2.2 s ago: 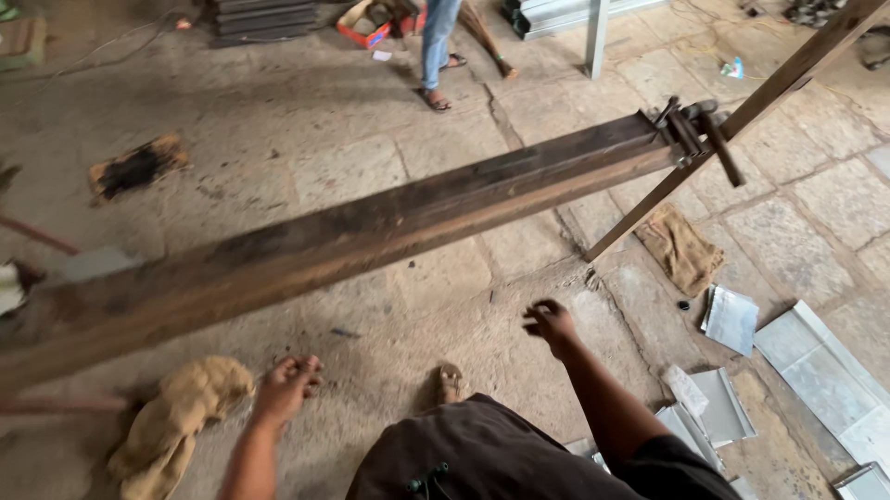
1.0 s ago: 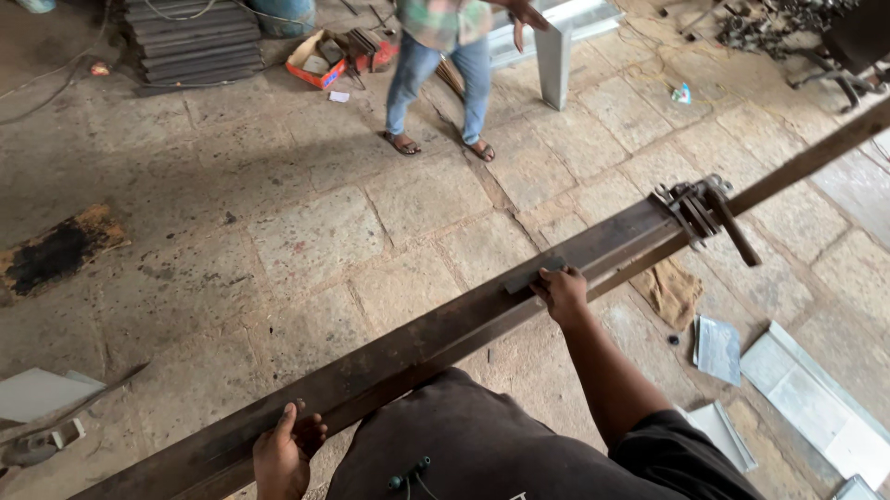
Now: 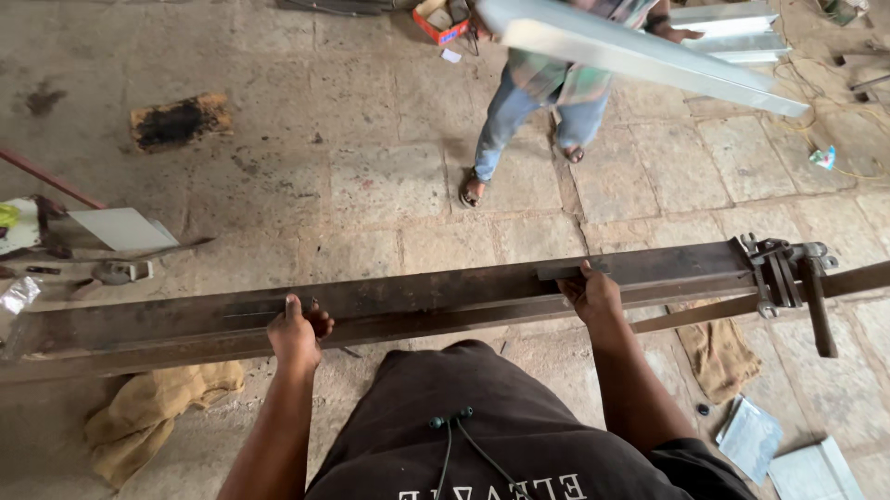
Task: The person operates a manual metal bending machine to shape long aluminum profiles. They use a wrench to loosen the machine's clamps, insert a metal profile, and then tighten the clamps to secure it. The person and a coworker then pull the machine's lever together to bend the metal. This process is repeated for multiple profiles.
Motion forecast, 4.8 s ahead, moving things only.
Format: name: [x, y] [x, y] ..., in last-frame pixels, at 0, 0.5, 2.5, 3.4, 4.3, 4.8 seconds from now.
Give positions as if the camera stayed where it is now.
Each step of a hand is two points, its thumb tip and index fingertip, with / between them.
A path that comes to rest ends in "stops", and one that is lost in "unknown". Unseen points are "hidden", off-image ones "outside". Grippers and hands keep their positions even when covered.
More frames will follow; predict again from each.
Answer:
dark steel clamping beam: [417, 294] [426, 284] [436, 280] [409, 283] stops
left hand: [288, 293]/[309, 305] [287, 292]/[306, 303] [301, 296]/[327, 308] [293, 302]/[316, 314] outside outside
right hand: [587, 261]/[577, 266] [605, 256]/[595, 257] [615, 238]/[603, 236] [580, 230]/[570, 232] [525, 214]/[522, 222] [500, 210]/[502, 217]

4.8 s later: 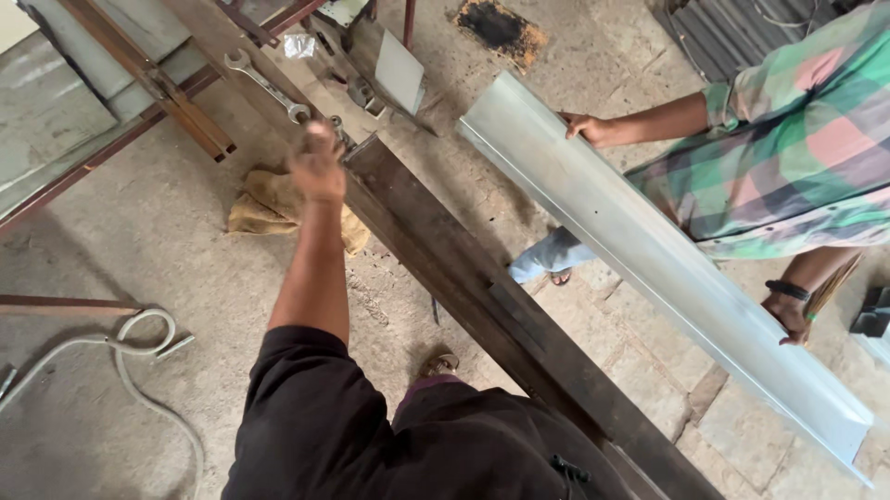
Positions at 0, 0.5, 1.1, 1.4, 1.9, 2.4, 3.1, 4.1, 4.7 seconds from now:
dark steel clamping beam: [570, 364] [570, 364] [572, 390] [585, 395] [588, 396] [594, 401] [585, 411] [699, 454] [699, 454]
metal clamp bolt with nut: [335, 132] [344, 108] stops
left hand: [322, 125]/[320, 124] [392, 188]/[398, 193] [525, 296]/[521, 315] [524, 289]/[518, 294] [523, 288]/[517, 294] [526, 292]/[520, 301] [517, 342]/[508, 344] [235, 310]/[237, 299] [182, 183]/[189, 178]
right hand: [737, 435]/[727, 438] [730, 429]/[722, 435] outside outside outside outside outside [538, 340]/[547, 341] [449, 247]/[470, 249]

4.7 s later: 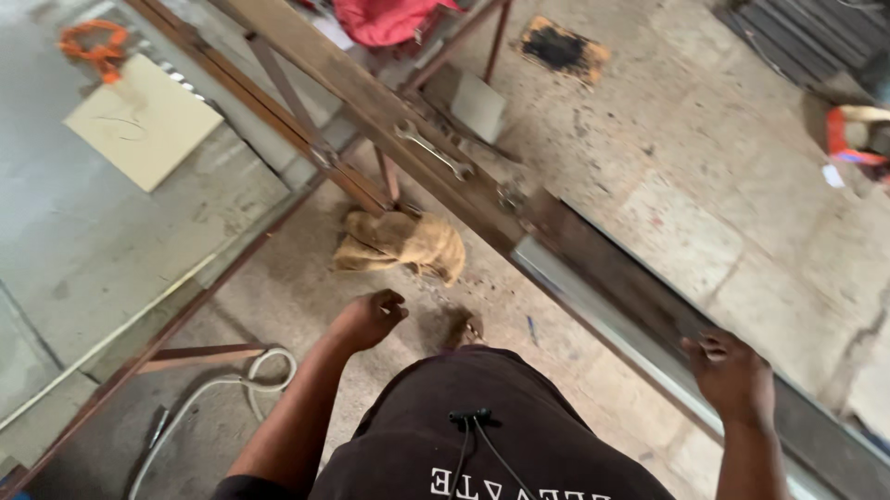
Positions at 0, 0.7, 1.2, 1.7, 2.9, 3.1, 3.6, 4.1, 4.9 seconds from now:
rusty slotted bending lever with handles: [216, 62] [239, 42] [300, 77] [353, 72] [396, 136] [424, 163] [519, 277] [588, 350] outside
left hand: [403, 312]/[397, 300] [263, 70]/[261, 73] [298, 102]/[290, 100] unknown
right hand: [682, 341]/[699, 338] [367, 158]/[380, 130] [401, 185]/[403, 160] [476, 192]/[491, 180] [612, 254]/[609, 276] [654, 283]/[649, 305] outside/[884, 497] outside [823, 400]/[875, 393]

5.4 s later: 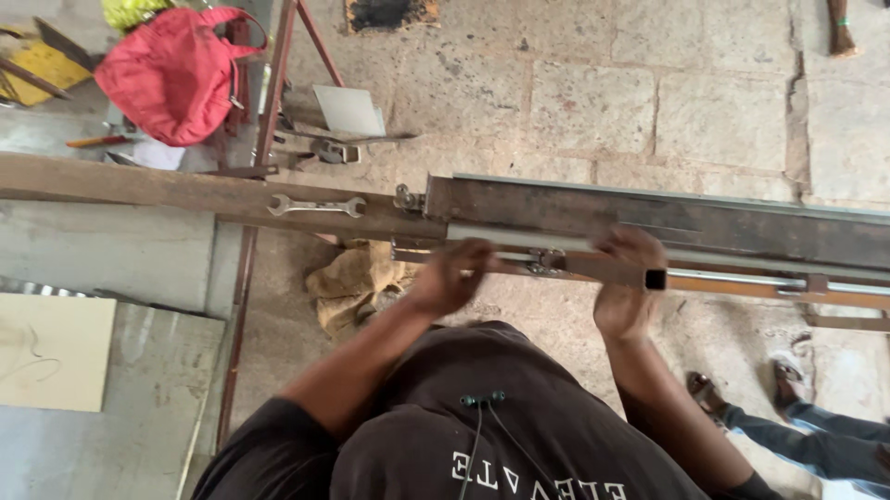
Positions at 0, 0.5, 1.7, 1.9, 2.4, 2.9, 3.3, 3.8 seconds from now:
rusty slotted bending lever with handles: [809, 287] [824, 282] [824, 282] [824, 282] [824, 282] [812, 279] [826, 285] [828, 280]
metal clamp bolt with nut: [407, 199] [407, 199] [406, 179] [409, 183] [414, 180] [415, 194] stops
left hand: [491, 257]/[490, 244] [369, 158]/[370, 154] [417, 187]/[425, 182] [419, 171]/[427, 166] [420, 171]/[437, 159] [429, 189]/[433, 174] [428, 177]/[433, 161] [420, 184]/[433, 174]
right hand: [644, 275]/[616, 253] [473, 277]/[477, 284] [477, 265]/[478, 274] [476, 261]/[477, 270] [464, 253]/[467, 261] [444, 231]/[446, 239] [449, 231]/[449, 236] [467, 245]/[468, 252]

